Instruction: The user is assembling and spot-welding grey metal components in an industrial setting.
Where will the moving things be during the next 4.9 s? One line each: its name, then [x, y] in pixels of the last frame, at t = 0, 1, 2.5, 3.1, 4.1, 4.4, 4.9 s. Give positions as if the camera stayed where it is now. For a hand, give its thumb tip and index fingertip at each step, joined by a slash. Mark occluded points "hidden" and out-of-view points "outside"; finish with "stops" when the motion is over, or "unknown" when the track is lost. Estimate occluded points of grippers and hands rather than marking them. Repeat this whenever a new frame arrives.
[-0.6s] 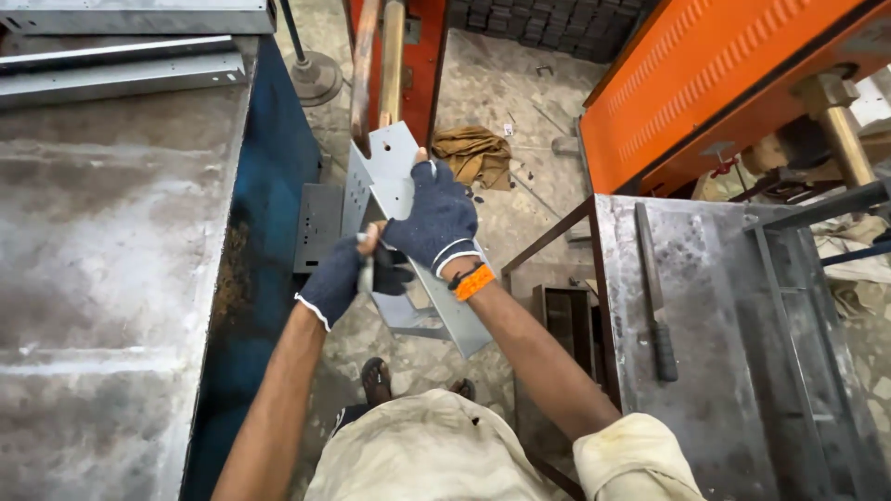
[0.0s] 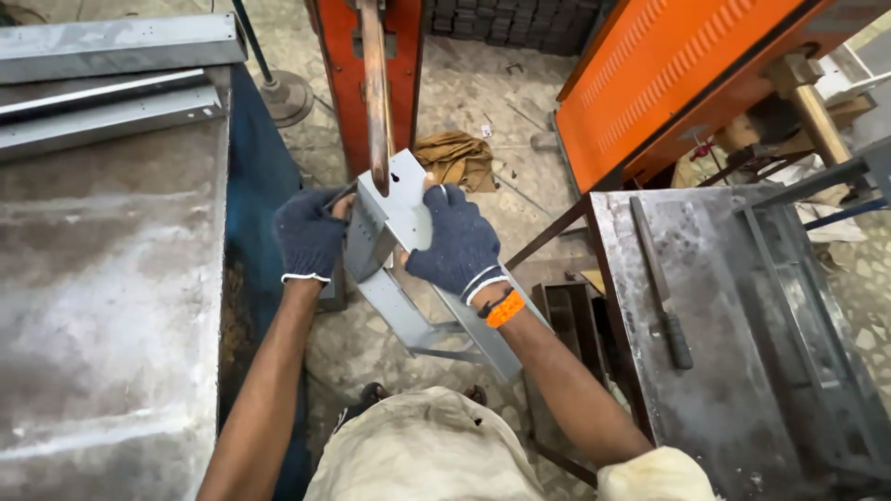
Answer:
small grey metal bracket: [338, 200] [349, 184] [348, 181] [362, 198] [371, 198] [374, 208] [377, 219]
left hand: [347, 194]/[339, 187] [381, 194]/[367, 171] [384, 191]/[354, 150] [387, 193]/[377, 166] [384, 191]/[361, 157] [377, 189]/[376, 163] [375, 191]/[383, 166]
right hand: [405, 253]/[432, 178] [399, 245]/[442, 200] [397, 245]/[443, 193] [400, 251]/[444, 192] [404, 256]/[446, 195] [407, 253]/[448, 199] [415, 256]/[450, 202]

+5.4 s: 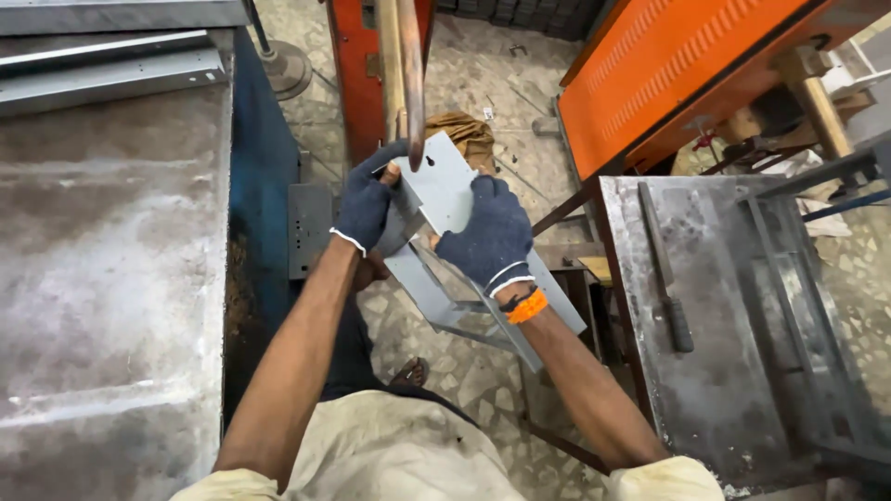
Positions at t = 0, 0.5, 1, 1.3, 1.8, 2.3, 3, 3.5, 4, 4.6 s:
grey sheet-metal frame assembly: [454, 239] [458, 239] [458, 244] [458, 246] [459, 247] [459, 247] [451, 234] [455, 231] [475, 232] [485, 220]
small grey metal bracket: [404, 198] [406, 197] [400, 197] [403, 197] [406, 197] [408, 196] [399, 185] [399, 181] [412, 203] [422, 213]
left hand: [399, 162]/[406, 149] [402, 166]/[410, 155] [421, 222]/[399, 155] [433, 203]/[399, 158] [427, 200]/[399, 164] [420, 199]/[400, 170] [414, 186]/[389, 155] [423, 195]/[395, 153] [442, 218]/[403, 172] [450, 220]/[402, 186]
right hand: [434, 236]/[475, 181] [437, 234]/[479, 178] [437, 241]/[484, 175] [438, 240]/[486, 173] [436, 242]/[483, 177] [438, 241]/[487, 175] [427, 230]/[467, 185] [424, 222]/[481, 160] [451, 236]/[486, 163] [470, 232]/[475, 148]

